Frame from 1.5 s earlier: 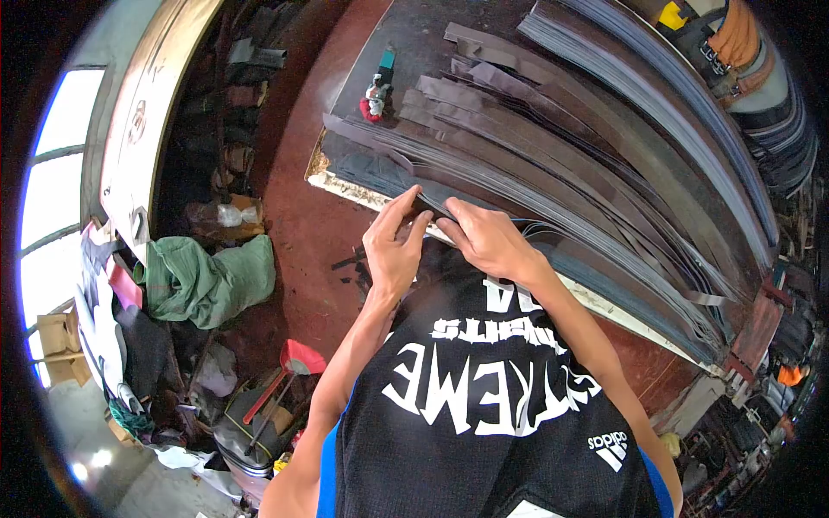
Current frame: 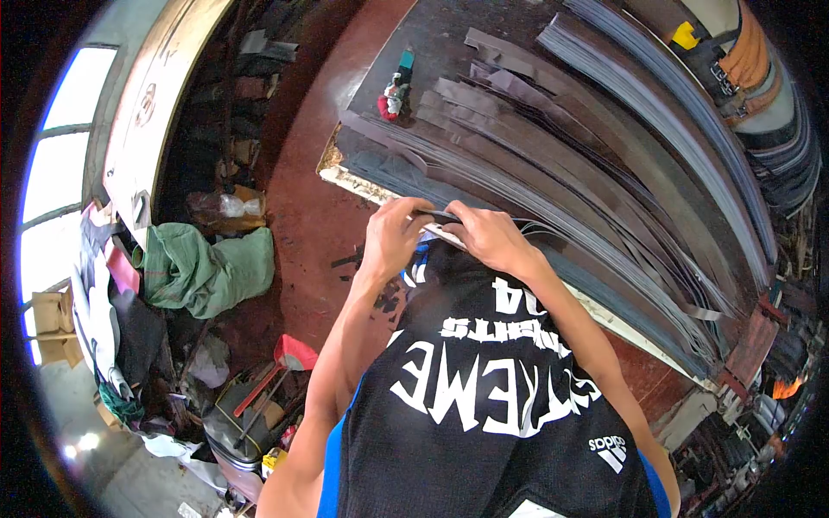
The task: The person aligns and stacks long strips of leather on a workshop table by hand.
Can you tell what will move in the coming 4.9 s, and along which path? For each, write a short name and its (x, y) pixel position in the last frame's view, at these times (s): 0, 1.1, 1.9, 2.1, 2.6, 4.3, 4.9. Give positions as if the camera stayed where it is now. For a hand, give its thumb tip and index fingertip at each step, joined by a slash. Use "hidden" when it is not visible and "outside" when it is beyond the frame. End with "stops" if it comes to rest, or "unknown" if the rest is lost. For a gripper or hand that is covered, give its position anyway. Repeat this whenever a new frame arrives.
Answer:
small bunch of long dark leather strips: (539, 229) (539, 234) (530, 229) (530, 227) (531, 228) (781, 335) (669, 331)
left hand: (424, 217)/(424, 205) (411, 175)/(413, 160) (412, 180)/(408, 158) (423, 185)/(422, 159) (412, 209)/(421, 198) (472, 122)/(500, 96) (373, 146)/(404, 133)
right hand: (448, 229)/(451, 212) (456, 198)/(465, 189) (456, 200)/(458, 189) (457, 198)/(459, 186) (457, 214)/(454, 192) unknown

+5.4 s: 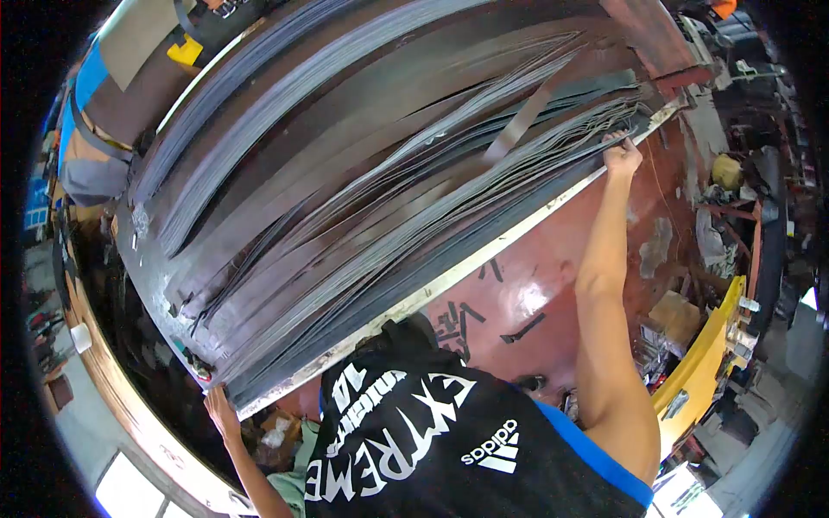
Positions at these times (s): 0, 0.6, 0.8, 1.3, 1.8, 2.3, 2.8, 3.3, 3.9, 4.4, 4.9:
small bunch of long dark leather strips: (427, 251) (401, 267) (385, 283) hidden hidden hidden hidden hidden hidden hidden hidden
right hand: (626, 137)/(623, 130) (643, 116)/(627, 113) (637, 124)/(629, 119) (581, 116)/(593, 108) (267, 390)/(253, 385) (241, 379)/(242, 373) (240, 371)/(240, 367) (244, 387)/(243, 373) (242, 387)/(241, 377) (244, 399)/(244, 387) (245, 400)/(246, 390)

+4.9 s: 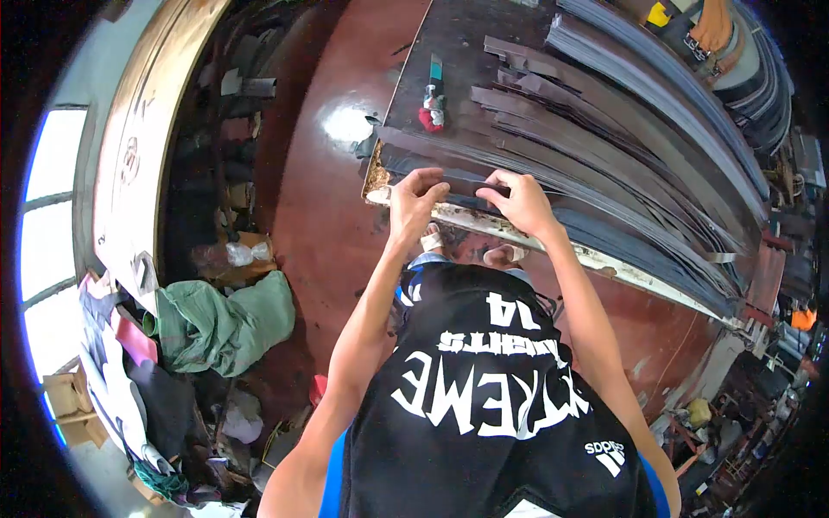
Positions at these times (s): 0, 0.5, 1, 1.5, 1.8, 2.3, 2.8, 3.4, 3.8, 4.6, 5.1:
thick stack of long grey-edged leather strips: (580, 197) (580, 197) (572, 206) (566, 211) (566, 208) (585, 203) (607, 215) (624, 231) (648, 235) (571, 227) (549, 183)
left hand: (445, 187)/(439, 171) (434, 160)/(436, 149) (414, 162)/(419, 157) (404, 155)/(415, 148) (390, 158)/(385, 139) (458, 181)/(469, 145) (453, 183)/(470, 143) (443, 183)/(461, 141) (459, 180)/(461, 142) (466, 192)/(466, 144) (468, 192)/(461, 149)
right hand: (479, 194)/(487, 190) (472, 174)/(472, 163) (472, 211)/(471, 175) (480, 192)/(479, 169) (487, 175)/(480, 152) (495, 194)/(490, 159) (622, 245)/(634, 212) (680, 282)/(693, 264) (715, 280)/(718, 280) (729, 285)/(731, 284) (502, 206)/(499, 190)

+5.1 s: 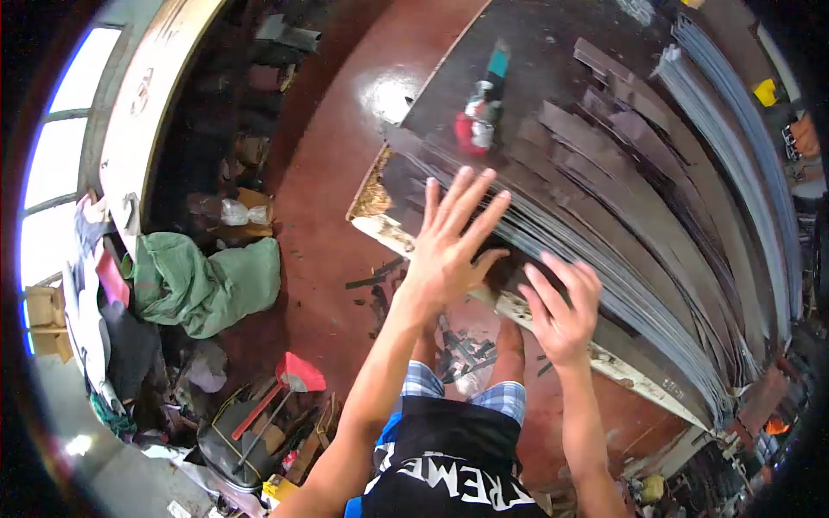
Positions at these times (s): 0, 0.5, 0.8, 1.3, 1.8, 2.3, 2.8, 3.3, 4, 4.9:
thick stack of long grey-edged leather strips: (609, 285) (561, 257) (563, 256) (550, 251) (544, 251) (549, 243) stops
left hand: (493, 252)/(503, 194) (410, 215)/(405, 199) (411, 224)/(408, 213) (408, 216)/(404, 204) (409, 215)/(406, 204) (408, 221)/(405, 208) (417, 214)/(404, 193) (411, 213)/(401, 202) (411, 216)/(405, 207) (403, 227)/(402, 215)
right hand: (533, 290)/(538, 273) (509, 253)/(501, 239) (513, 259)/(506, 249) stops

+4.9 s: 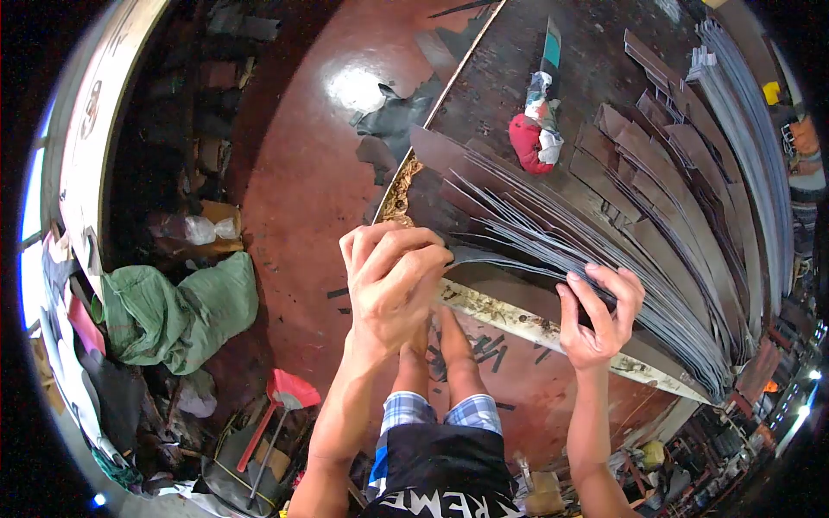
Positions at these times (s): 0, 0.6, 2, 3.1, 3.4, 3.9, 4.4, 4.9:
thick stack of long grey-edged leather strips: (624, 280) (624, 282) (624, 280) (645, 291) (642, 293) stops
left hand: (438, 267)/(443, 256) (446, 252)/(447, 241) (454, 242)/(453, 228) (362, 211)/(365, 201) (480, 271)/(478, 241) (491, 260)/(492, 241) (490, 260)/(491, 245) (480, 257)/(477, 249)
right hand: (560, 287)/(569, 278) (559, 285)/(568, 277) (530, 271)/(530, 255) (552, 292)/(569, 282) (556, 291)/(571, 282) (561, 291)/(573, 280) (559, 290)/(574, 279) (552, 287)/(566, 278)

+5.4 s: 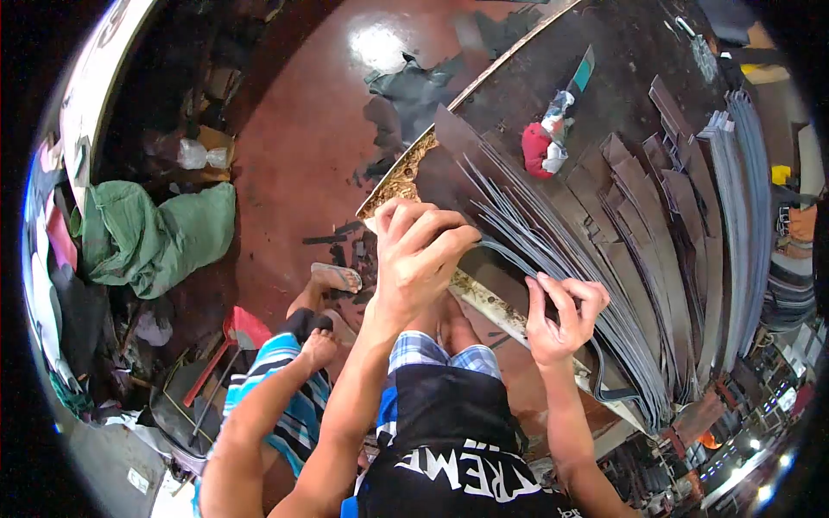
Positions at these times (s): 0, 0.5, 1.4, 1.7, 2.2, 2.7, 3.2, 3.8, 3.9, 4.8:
left hand: (467, 245)/(472, 233) (458, 240)/(468, 230) (460, 242)/(473, 230) (463, 244)/(477, 222) (472, 250)/(496, 229) (462, 256)/(481, 245) (463, 240)/(465, 224) (462, 239)/(459, 206) (461, 238)/(459, 207) (463, 243)/(467, 210)

